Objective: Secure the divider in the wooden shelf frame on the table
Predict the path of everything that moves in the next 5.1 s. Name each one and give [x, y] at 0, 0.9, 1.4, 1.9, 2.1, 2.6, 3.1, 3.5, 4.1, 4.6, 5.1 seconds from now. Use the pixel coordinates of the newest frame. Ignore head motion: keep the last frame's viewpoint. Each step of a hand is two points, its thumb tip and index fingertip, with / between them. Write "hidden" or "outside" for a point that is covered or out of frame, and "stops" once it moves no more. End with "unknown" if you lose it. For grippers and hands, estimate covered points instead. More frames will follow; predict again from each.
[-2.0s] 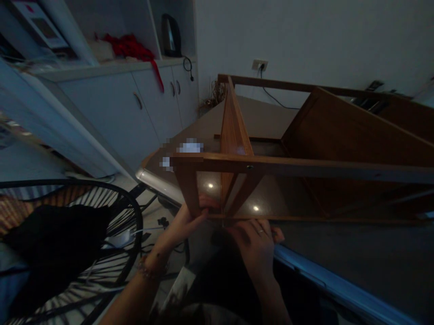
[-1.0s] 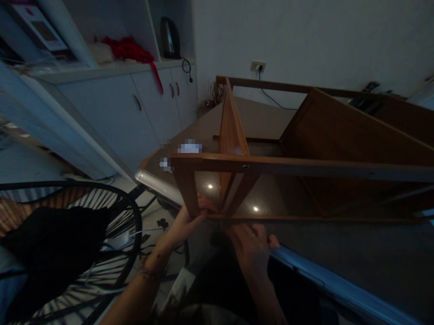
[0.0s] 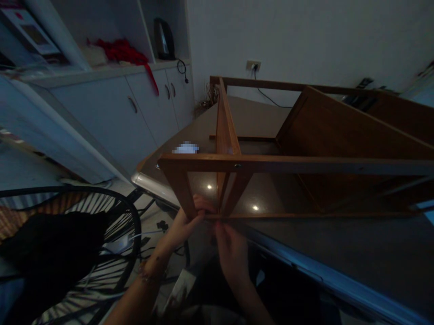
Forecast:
left hand: [205, 210]/[215, 213] [205, 209]/[213, 213] [203, 216]/[193, 201] [221, 237]/[220, 229] [225, 227]/[227, 224] [221, 227]/[225, 225] [221, 227]/[225, 227] [220, 232]/[220, 229] [222, 226]/[228, 231] [221, 226]/[229, 232] [223, 226]/[221, 245]
right hand: [218, 225]/[212, 236] [221, 230]/[225, 229] [221, 227]/[223, 228] [217, 226]/[211, 232] [216, 227]/[212, 231] [223, 231]/[219, 226] [232, 227]/[227, 223] [234, 224]/[230, 224] [237, 226]/[236, 226] [237, 234]/[231, 229] [225, 233]/[221, 229]

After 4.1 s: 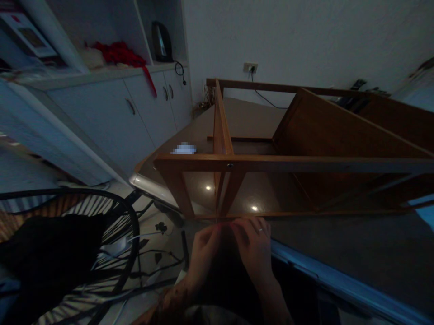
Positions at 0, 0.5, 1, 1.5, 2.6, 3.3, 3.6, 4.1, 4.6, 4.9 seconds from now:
small metal hex key: [219, 223] [220, 223] [217, 224] [215, 226] [209, 225] [206, 224] hidden hidden hidden [217, 224]
left hand: [220, 226]/[226, 231] [219, 225]/[227, 231] [220, 226]/[219, 245] [207, 227]/[208, 229] [201, 222]/[204, 227] [201, 224]/[202, 234] [199, 223]/[202, 233] [212, 228]/[209, 223] [217, 231]/[220, 225] [213, 228]/[217, 227]
right hand: [235, 225]/[233, 225] [235, 233]/[229, 229] [223, 233]/[218, 229] [213, 232]/[212, 233] [215, 228]/[219, 229] [214, 230]/[210, 224] [211, 235]/[207, 225] [219, 226]/[214, 223] [221, 225]/[217, 214] [225, 225]/[228, 223]

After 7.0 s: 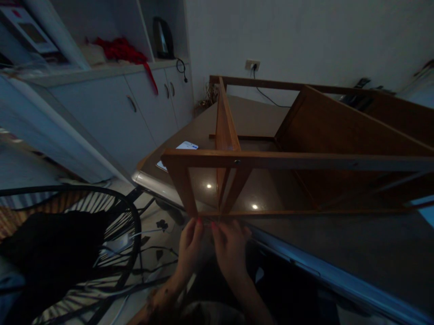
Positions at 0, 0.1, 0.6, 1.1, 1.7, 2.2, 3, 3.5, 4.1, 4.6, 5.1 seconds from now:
small metal hex key: [210, 223] [209, 221] [211, 220] hidden hidden [220, 221] [220, 222] [219, 221] [214, 222] [208, 220] [212, 219]
right hand: [216, 225]/[211, 231] [216, 223]/[215, 228] [219, 223]/[224, 217] [223, 225]/[220, 220] [225, 222]/[230, 213] [228, 224]/[230, 224] [221, 231]/[219, 229] [221, 226]/[218, 228] [217, 224]/[215, 230] [215, 227]/[213, 221] [215, 225]/[209, 219]

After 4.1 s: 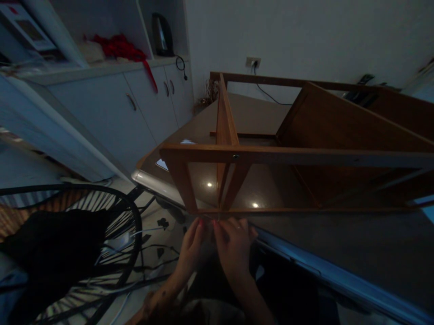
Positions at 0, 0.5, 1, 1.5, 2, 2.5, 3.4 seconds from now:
left hand: [203, 223]/[206, 222] [204, 217]/[204, 218] [198, 215]/[206, 225] [206, 212]/[221, 219] [205, 216]/[219, 219] stops
right hand: [217, 223]/[215, 228] [215, 225]/[213, 219] [215, 224]/[209, 217] [222, 221]/[225, 211] [225, 222]/[229, 212] [228, 223]/[230, 222] [230, 225]/[223, 222]

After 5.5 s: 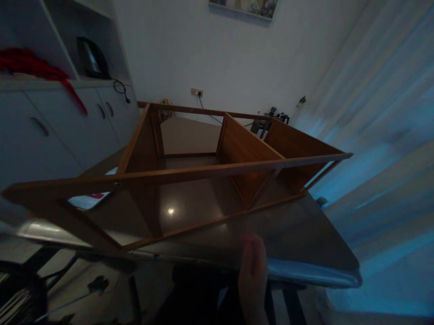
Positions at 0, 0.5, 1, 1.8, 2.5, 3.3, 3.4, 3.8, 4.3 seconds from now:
wooden shelf frame: [232, 167] [232, 167] [232, 167] [236, 165] [239, 162] stops
right hand: [249, 245]/[242, 240] [273, 210]/[267, 207] [251, 198]/[261, 187] [249, 193]/[249, 200] [241, 191]/[244, 187] [237, 196]/[244, 192] [237, 196]/[246, 191] [249, 201]/[255, 193] [257, 236]/[251, 224]

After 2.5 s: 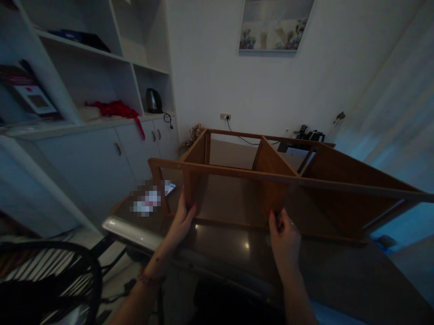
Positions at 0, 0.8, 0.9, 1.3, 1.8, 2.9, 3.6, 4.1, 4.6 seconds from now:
left hand: [194, 205]/[185, 187] [179, 220]/[183, 205] [180, 220]/[185, 206] [190, 225]/[179, 205] [283, 272]/[288, 263] [253, 226]/[248, 226] [249, 219]/[251, 218] [231, 227]/[231, 230] [226, 229]/[228, 228]
right hand: [271, 214]/[274, 210] [266, 219]/[273, 215] [267, 219]/[276, 214] [280, 226]/[287, 218] [291, 267]/[283, 252] [265, 237]/[262, 232] [262, 239]/[255, 236] [287, 187]/[289, 168] [270, 182]/[279, 182]

